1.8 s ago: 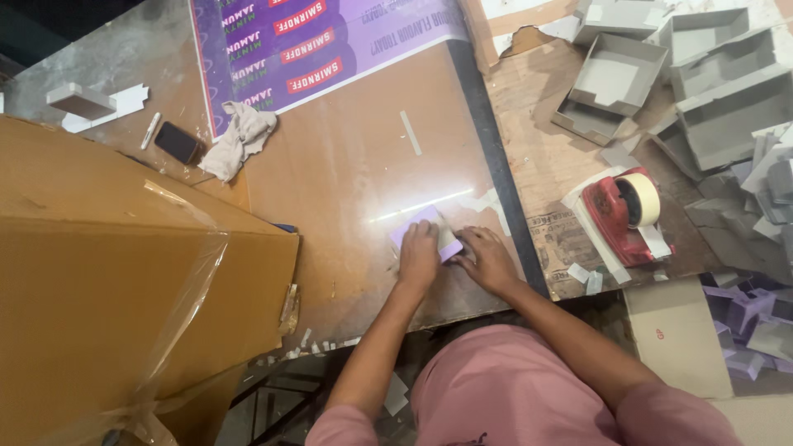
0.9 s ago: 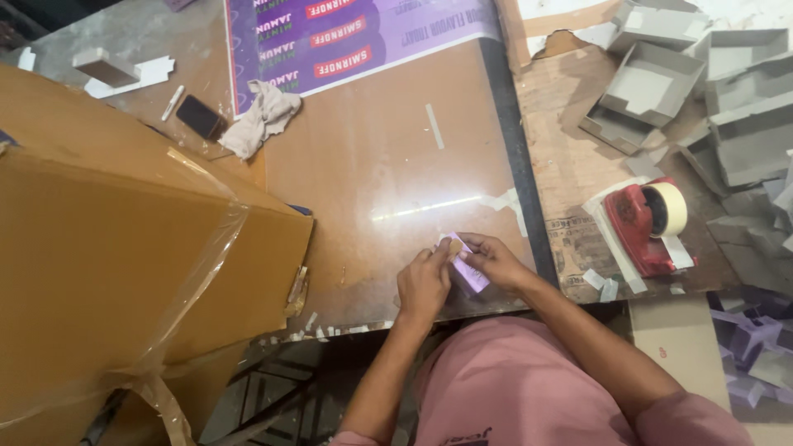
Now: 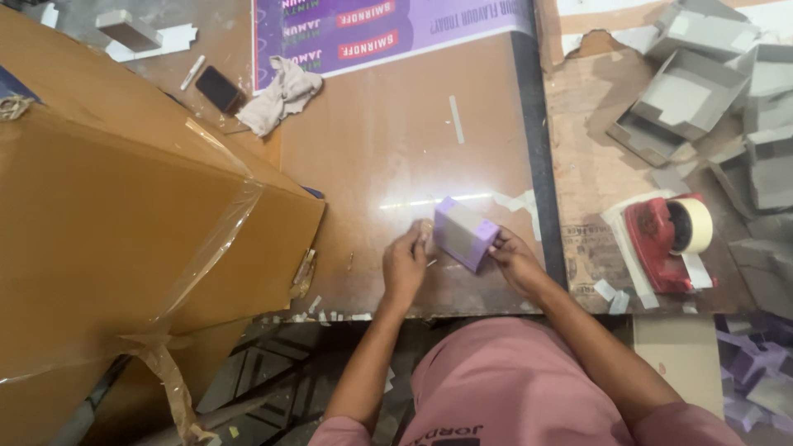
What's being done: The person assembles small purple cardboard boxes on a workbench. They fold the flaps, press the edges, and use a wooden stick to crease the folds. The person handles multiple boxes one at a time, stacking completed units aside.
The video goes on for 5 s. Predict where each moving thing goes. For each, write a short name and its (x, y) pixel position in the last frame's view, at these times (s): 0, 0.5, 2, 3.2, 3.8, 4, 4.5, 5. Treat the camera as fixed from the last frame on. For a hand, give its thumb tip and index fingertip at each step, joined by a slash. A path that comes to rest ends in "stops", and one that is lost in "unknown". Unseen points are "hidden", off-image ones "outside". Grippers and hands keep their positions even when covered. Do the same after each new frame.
small purple cardboard box: (465, 234) (488, 228) (536, 306) (533, 291) (525, 296) (526, 303) (517, 301) (515, 302)
flat wooden creasing stick: (423, 235) (434, 215) (417, 227) stops
left hand: (418, 238)/(415, 221) (452, 213)/(463, 203) (494, 288)/(493, 267) (494, 299)/(477, 252) (504, 338)/(454, 314) (500, 333)/(453, 300) (491, 321)/(452, 284) (497, 320)/(462, 282)
right hand: (490, 252)/(481, 230) (492, 271)/(517, 199) (583, 302)/(595, 264) (577, 312)/(585, 263) (590, 293)/(576, 260) (569, 325)/(553, 278) (574, 306)/(558, 291) (552, 333)/(572, 298)

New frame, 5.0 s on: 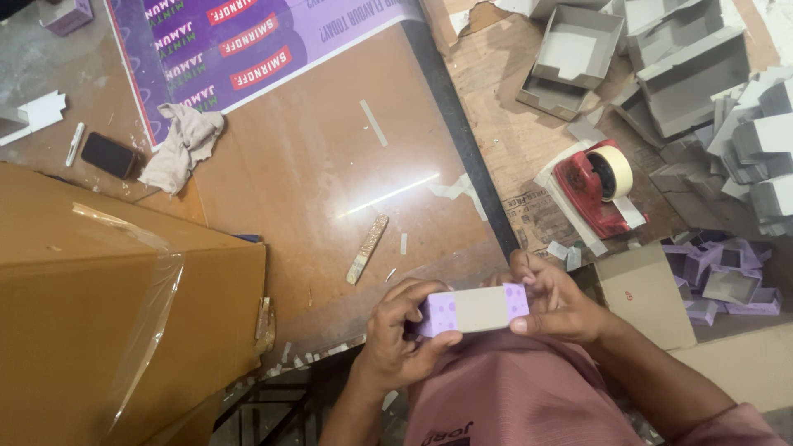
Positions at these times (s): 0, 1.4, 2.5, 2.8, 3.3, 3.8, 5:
small purple cardboard box: (475, 310) (490, 314) (494, 326) (493, 326) (496, 322) (552, 305) hidden
small purple cardboard box: (66, 15) (66, 15) (66, 15) (66, 15) (66, 15) (66, 15) (381, 205)
flat wooden creasing stick: (367, 249) (367, 249) (367, 249) (367, 249) (367, 249) (373, 241) (379, 305)
left hand: (462, 335)/(416, 310) (482, 333)/(469, 289) (487, 349)/(472, 305) (486, 347)/(474, 307) (485, 339)/(468, 295) (395, 252)/(361, 236) (391, 312)/(380, 303)
right hand: (518, 327)/(527, 286) (526, 336)/(534, 302) (530, 347)/(536, 306) (531, 347)/(537, 308) (535, 337)/(534, 294) (593, 319)/(592, 283) (374, 246)/(374, 211)

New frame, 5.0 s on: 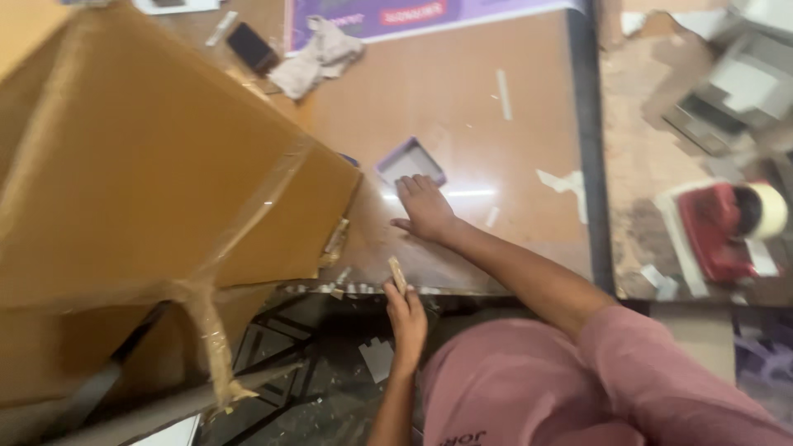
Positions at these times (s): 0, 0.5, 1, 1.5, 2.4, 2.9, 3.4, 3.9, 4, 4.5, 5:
small purple cardboard box: (411, 167) (396, 254) (379, 271) (381, 271) (362, 255) (356, 247) (359, 249) (378, 240) (375, 233) (394, 237) (400, 246)
flat wooden creasing stick: (399, 280) (402, 264) (383, 253) (405, 269) (410, 255) (382, 251) (357, 234) (409, 260) (383, 236) (428, 255) (385, 225)
left hand: (410, 287)/(400, 278) (394, 276)/(393, 251) (387, 278)/(384, 250) (393, 277)/(394, 248) (401, 280)/(402, 251) (382, 270)/(378, 242) (357, 256)/(351, 232) (399, 278)/(402, 249) (379, 256)/(378, 229) (418, 275)/(422, 248) (381, 246)/(378, 221)
right hand: (398, 222)/(401, 186) (437, 268)/(425, 264) (420, 270)/(409, 267) (421, 263)/(414, 267) (419, 272)/(415, 274) (419, 269)/(412, 269) (417, 263)/(406, 262) (420, 257)/(408, 254) (418, 254)/(407, 251) (433, 263)/(423, 256) (435, 258)/(424, 253)

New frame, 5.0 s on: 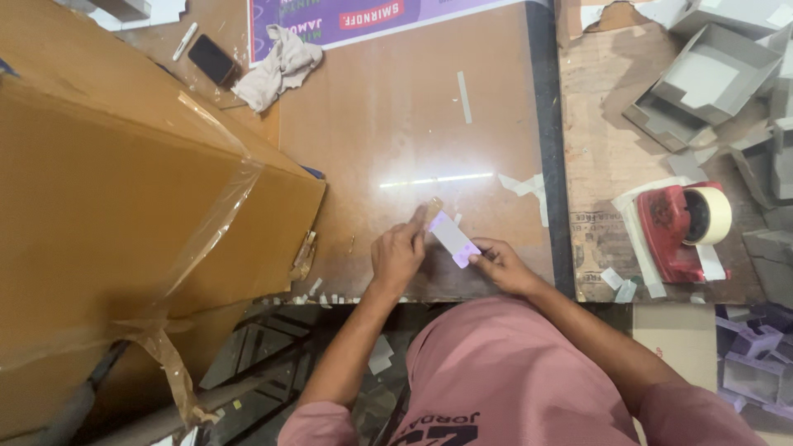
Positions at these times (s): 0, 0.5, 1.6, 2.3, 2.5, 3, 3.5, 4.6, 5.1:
small purple cardboard box: (452, 240) (452, 237) (474, 213) (474, 204) (469, 205) (476, 202) (460, 197) (468, 222) (475, 235)
flat wooden creasing stick: (429, 213) (446, 245) (410, 207) (436, 233) (443, 214) (462, 163) hidden (412, 228) (404, 231)
left hand: (420, 233)/(423, 208) (437, 257)/(442, 236) (406, 214)/(409, 203) (456, 248)/(463, 237) (439, 274)/(445, 248) (467, 180)/(469, 158) (428, 218)/(428, 196) (413, 236)/(408, 223) (440, 222)/(439, 227)
right hand: (468, 257)/(457, 249) (470, 265)/(459, 249) (481, 229)/(507, 180) (479, 238)/(485, 168) (476, 242)/(482, 173) (465, 239)/(504, 180) (462, 239)/(500, 181) (503, 233)/(522, 224) (509, 228)/(514, 231)

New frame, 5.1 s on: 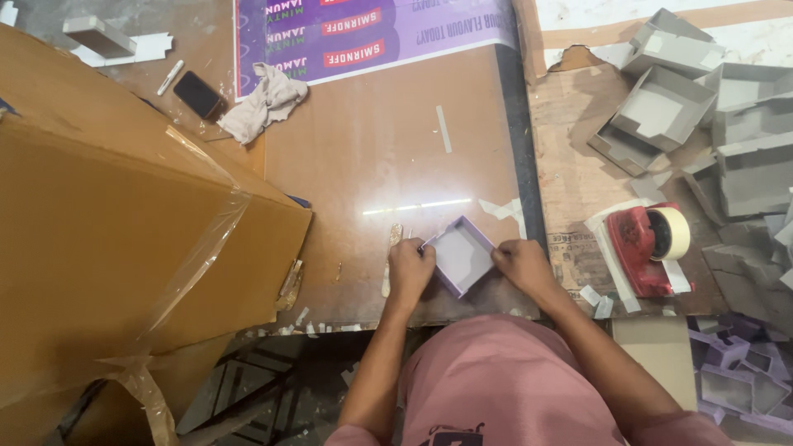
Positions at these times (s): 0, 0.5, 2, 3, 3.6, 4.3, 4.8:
small purple cardboard box: (461, 256) (478, 295) (486, 233) (486, 233) (453, 201) (448, 220) (445, 236)
flat wooden creasing stick: (393, 251) (393, 251) (403, 241) (459, 261) (437, 223) (423, 264) (413, 291)
left hand: (427, 245)/(426, 249) (445, 265)/(443, 265) (410, 247)/(398, 235) (453, 285)/(455, 262) (438, 245)/(434, 223) (429, 247)/(425, 231) (442, 267)/(438, 261)
right hand: (493, 249)/(498, 252) (490, 257)/(488, 246) (482, 247)/(478, 211) (504, 253)/(511, 228) (499, 247)/(510, 238) (463, 232)/(466, 215) (462, 256)/(467, 241)

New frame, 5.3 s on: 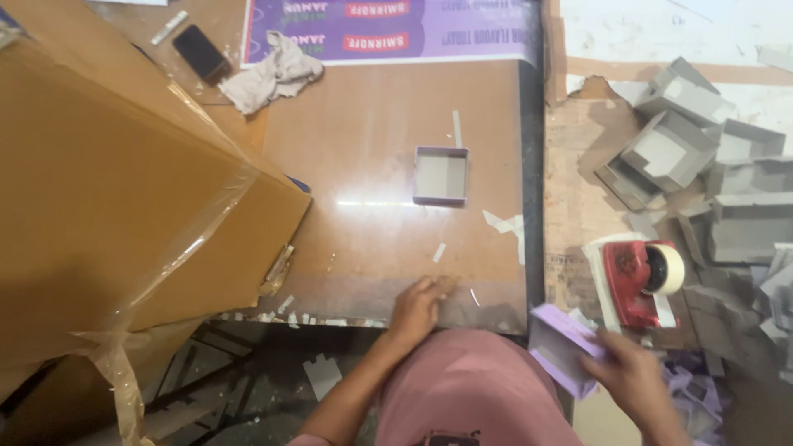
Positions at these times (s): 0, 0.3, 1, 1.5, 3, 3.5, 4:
small purple cardboard box: (440, 176) (440, 176) (426, 170) (434, 271) (441, 268) (444, 270) (456, 265)
flat wooden creasing stick: (440, 286) (440, 281) (382, 276) (402, 257) (458, 288) (445, 279) (449, 280)
left hand: (429, 302)/(451, 283) (434, 289)/(439, 271) (385, 282)/(387, 272) (400, 274)/(400, 243) (440, 304)/(453, 276) (434, 284)/(445, 259) (440, 301)/(454, 274)
right hand: (586, 361)/(600, 334) (624, 415)/(640, 407) (450, 194)/(452, 186) (464, 255)/(459, 257) (460, 291)/(448, 283) (456, 284)/(446, 281) (461, 293)/(453, 280)

